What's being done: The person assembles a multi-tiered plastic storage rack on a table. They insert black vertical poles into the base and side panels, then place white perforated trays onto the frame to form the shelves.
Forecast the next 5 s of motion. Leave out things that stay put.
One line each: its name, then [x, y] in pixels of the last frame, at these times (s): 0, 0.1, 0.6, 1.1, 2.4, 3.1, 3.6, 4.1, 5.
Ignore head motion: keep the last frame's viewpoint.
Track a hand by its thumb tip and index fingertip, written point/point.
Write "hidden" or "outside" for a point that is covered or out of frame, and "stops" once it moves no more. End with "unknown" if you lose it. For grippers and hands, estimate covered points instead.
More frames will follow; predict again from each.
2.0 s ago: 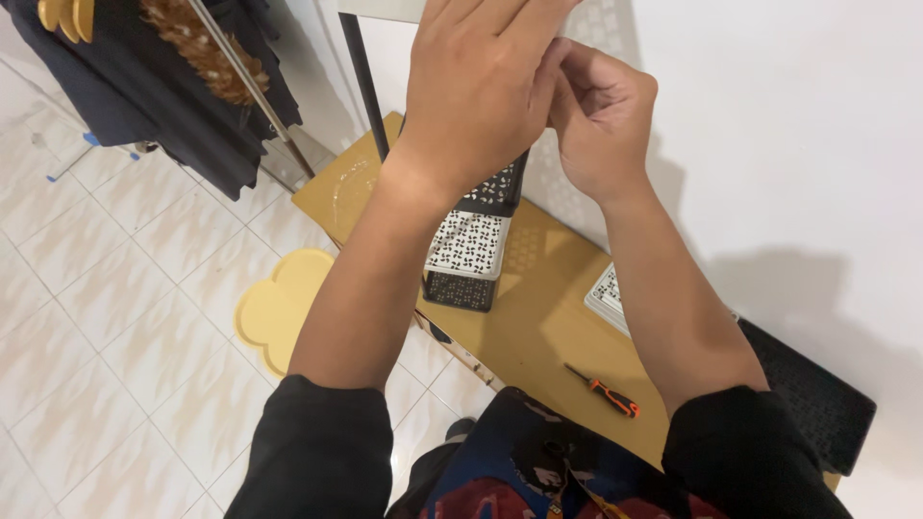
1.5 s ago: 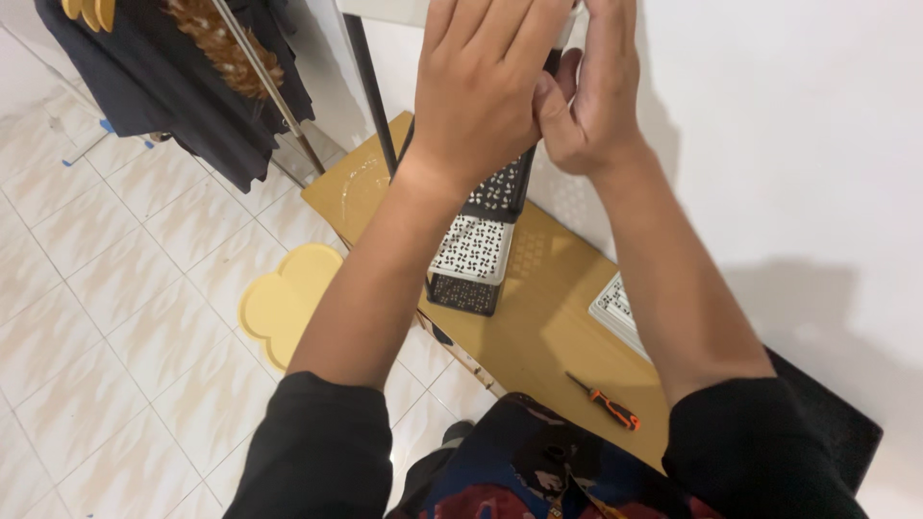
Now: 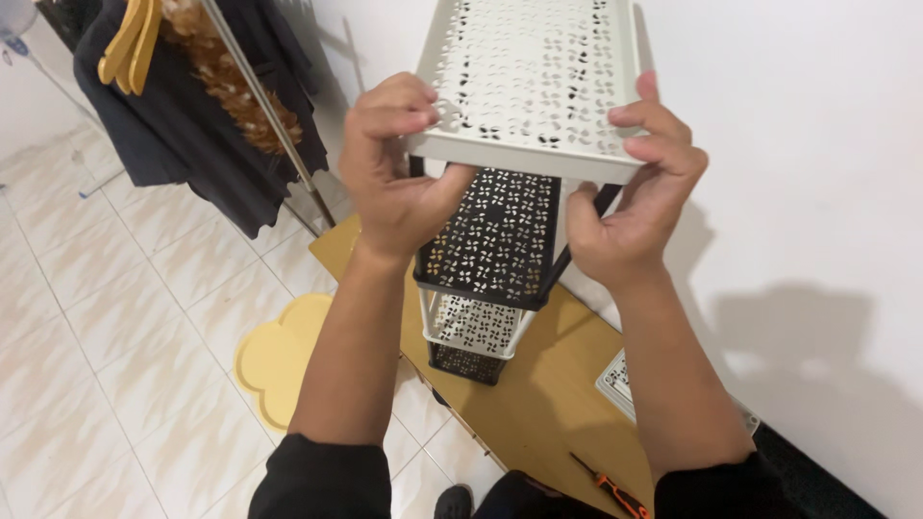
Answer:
black and white tiered storage rack: [493, 231] [496, 236] [491, 234] [486, 247] [497, 255] [491, 230] [489, 192] [494, 202] [507, 242]
left hand: [476, 148]/[423, 122] [475, 145]/[425, 121] [431, 153]/[424, 128] [429, 179]/[395, 150] [500, 172]/[433, 145] [446, 154]/[422, 106] [467, 270]/[456, 238] [562, 332]/[567, 282] [475, 171]/[449, 130]
right hand: [591, 178]/[636, 146] [595, 177]/[637, 148] [592, 142]/[622, 102] [578, 161]/[615, 123] [604, 134]/[639, 109] [594, 134]/[634, 74] [560, 236]/[560, 220] [610, 172]/[605, 149] [621, 118]/[650, 63]

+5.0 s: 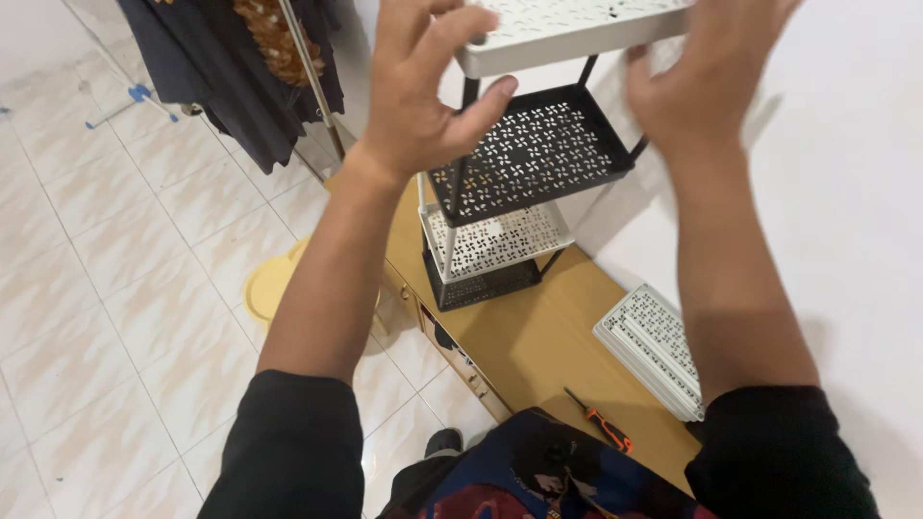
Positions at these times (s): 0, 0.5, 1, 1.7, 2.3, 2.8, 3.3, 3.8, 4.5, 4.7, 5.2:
black and white tiered storage rack: [526, 156] [489, 189] [499, 161] [529, 195] [524, 202] [505, 191] [541, 189] [468, 265] [468, 286] [480, 282] [491, 254]
left hand: [504, 75]/[485, 22] [488, 94]/[488, 53] [458, 8]/outside [613, 71]/[596, 24] [582, 102]/[575, 46] [523, 317]/[516, 292] [457, 251]/[437, 269] [426, 193]/[427, 191] [429, 227]/[417, 234] [437, 224]/[425, 229] [428, 267]/[428, 242]
right hand: [645, 40]/outside [533, 91]/[506, 40] [554, 60]/[581, 62] [613, 79]/[621, 35] [567, 84]/[602, 47] [692, 159]/[721, 155] [703, 316]/[712, 317] [625, 335]/[617, 328] [581, 373]/[566, 382] [572, 381]/[558, 389] [530, 366]/[526, 369]

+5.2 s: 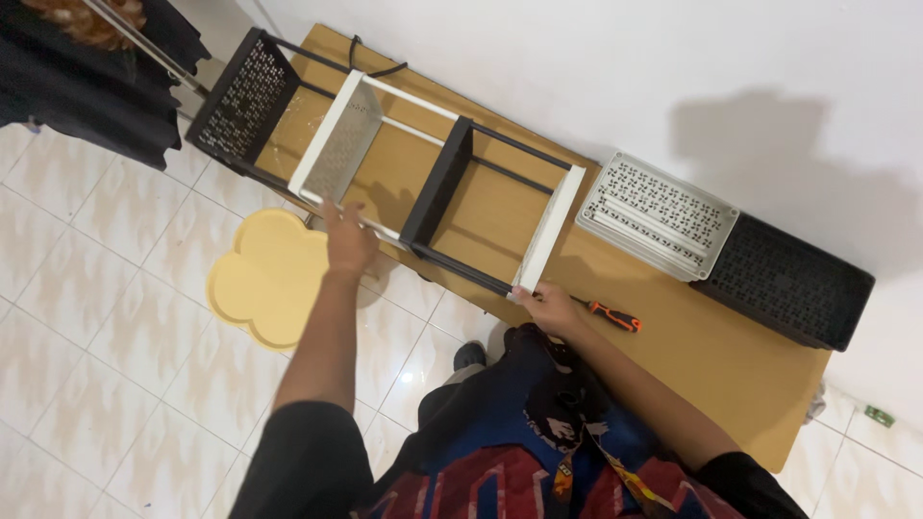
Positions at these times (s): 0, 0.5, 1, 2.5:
left hand: [373, 227]/[361, 200] [460, 271]/[441, 233] [453, 262]/[435, 239] [453, 261]/[436, 238]
right hand: [514, 290]/[512, 292] [521, 304]/[532, 266] [537, 309]/[542, 277] [551, 298]/[552, 260]

